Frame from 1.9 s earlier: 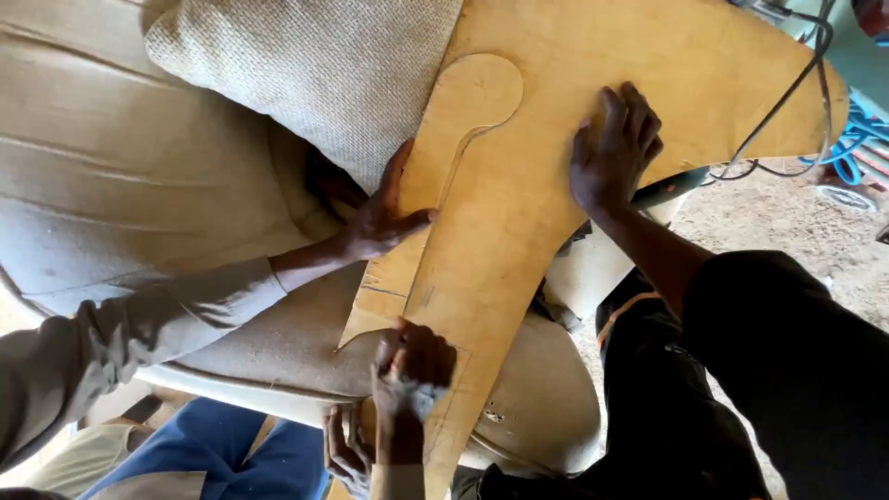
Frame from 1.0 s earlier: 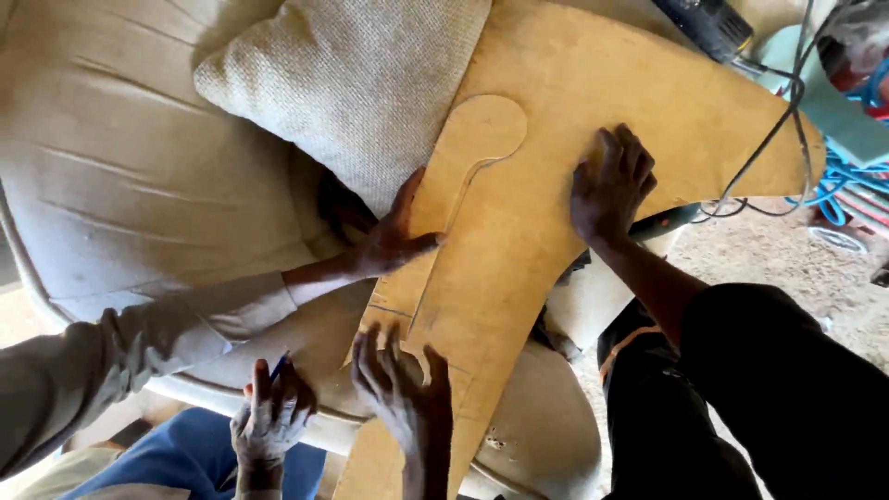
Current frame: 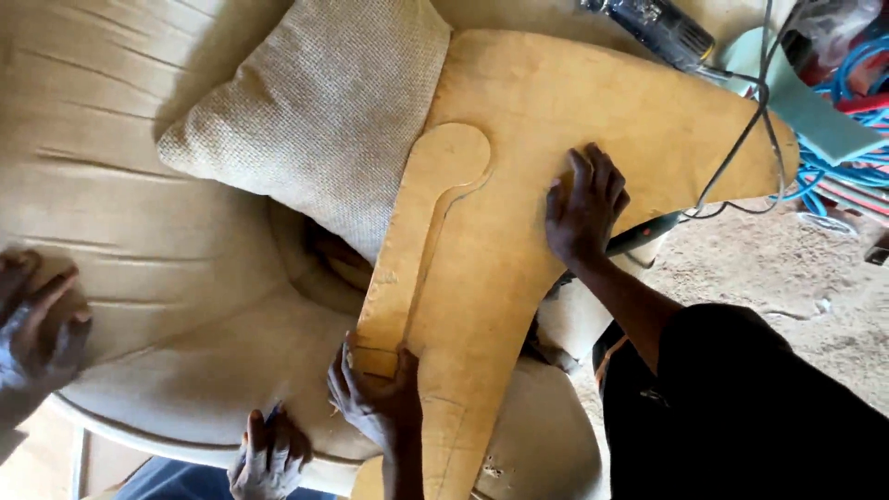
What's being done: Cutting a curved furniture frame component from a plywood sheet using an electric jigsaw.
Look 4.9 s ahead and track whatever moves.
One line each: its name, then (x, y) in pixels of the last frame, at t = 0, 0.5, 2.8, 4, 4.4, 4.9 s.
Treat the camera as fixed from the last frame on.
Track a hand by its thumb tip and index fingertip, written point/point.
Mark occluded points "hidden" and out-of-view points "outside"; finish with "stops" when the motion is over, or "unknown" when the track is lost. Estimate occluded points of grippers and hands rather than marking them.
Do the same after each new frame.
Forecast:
small round-headed plywood template: (410, 239) (401, 238) (239, 304) stops
left hand: (396, 349)/(350, 337) (367, 358)/(335, 349) (70, 311)/(83, 277) (478, 345)/(479, 301) stops

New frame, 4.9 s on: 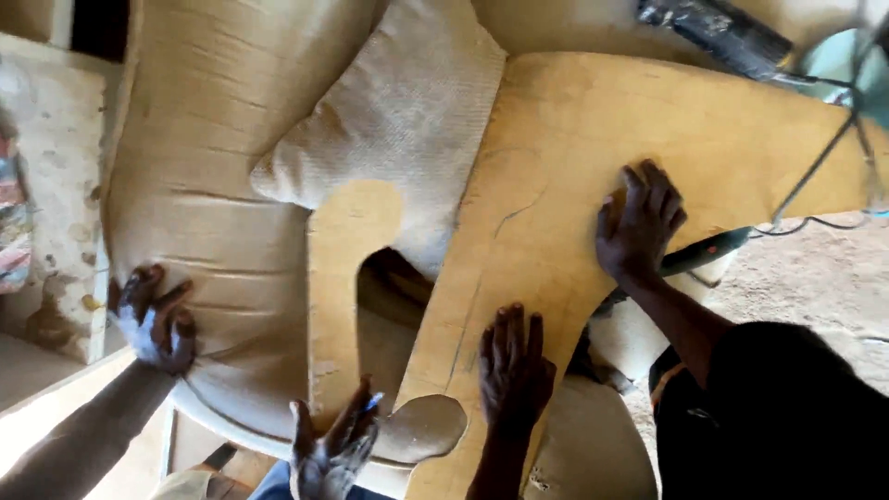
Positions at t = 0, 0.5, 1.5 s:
large curved plywood sheet: (553, 250) (565, 231) (553, 233)
small round-headed plywood template: (333, 299) (333, 299) (343, 281)
left hand: (534, 355)/(537, 315) (541, 348)/(545, 325) (403, 361)/(383, 334)

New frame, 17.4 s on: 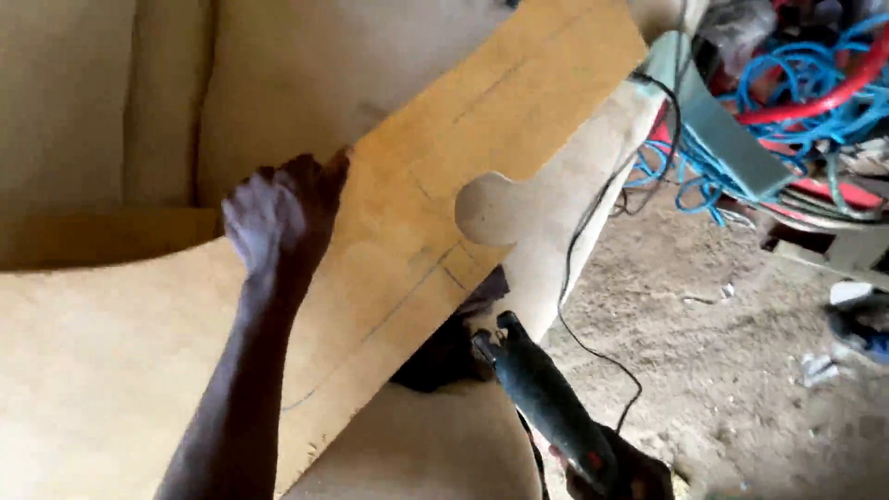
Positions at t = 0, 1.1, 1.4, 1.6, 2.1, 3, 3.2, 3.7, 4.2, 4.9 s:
dark teal electric jigsaw: (546, 397) (550, 365) (542, 364) (536, 358) (539, 346) (533, 340) (530, 341) (533, 344) (548, 339) (560, 323)
left hand: (348, 151)/(305, 208) (361, 149)/(328, 203) (357, 149)/(324, 205) (359, 149)/(325, 207) (355, 147)/(329, 203) (400, 187)/(351, 149) (398, 188)/(351, 149) (399, 187)/(353, 151) stops
right hand: (565, 456)/(557, 447) (584, 413)/(569, 414) (574, 415)/(554, 409) (565, 411)/(548, 400) (559, 396)/(554, 380) (543, 378)/(555, 321) (534, 378)/(549, 320) (545, 381)/(562, 315) (560, 379)/(580, 310) (576, 360)/(589, 292)

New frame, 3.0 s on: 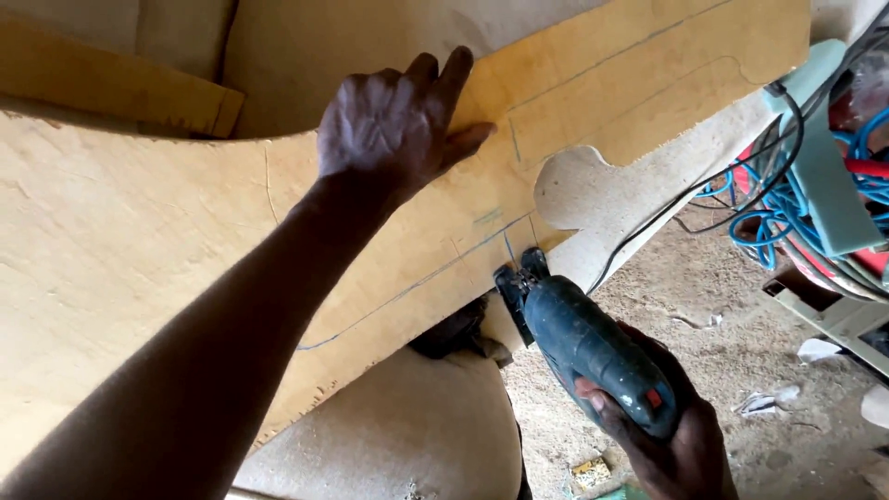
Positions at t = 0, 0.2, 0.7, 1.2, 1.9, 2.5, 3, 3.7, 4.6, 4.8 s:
large curved plywood sheet: (160, 271) (151, 278) (144, 282) (161, 274) stops
dark teal electric jigsaw: (590, 350) (588, 351) (586, 352) (603, 350) (621, 337) (622, 333) (620, 336) (616, 331) stops
right hand: (597, 396)/(618, 335) (587, 394)/(611, 331) (596, 399)/(626, 330) (611, 399)/(646, 329) (633, 383)/(663, 313) (637, 377)/(657, 308) (634, 379)/(657, 307) (632, 373)/(655, 304) (620, 370)/(652, 301) (621, 368)/(653, 300)

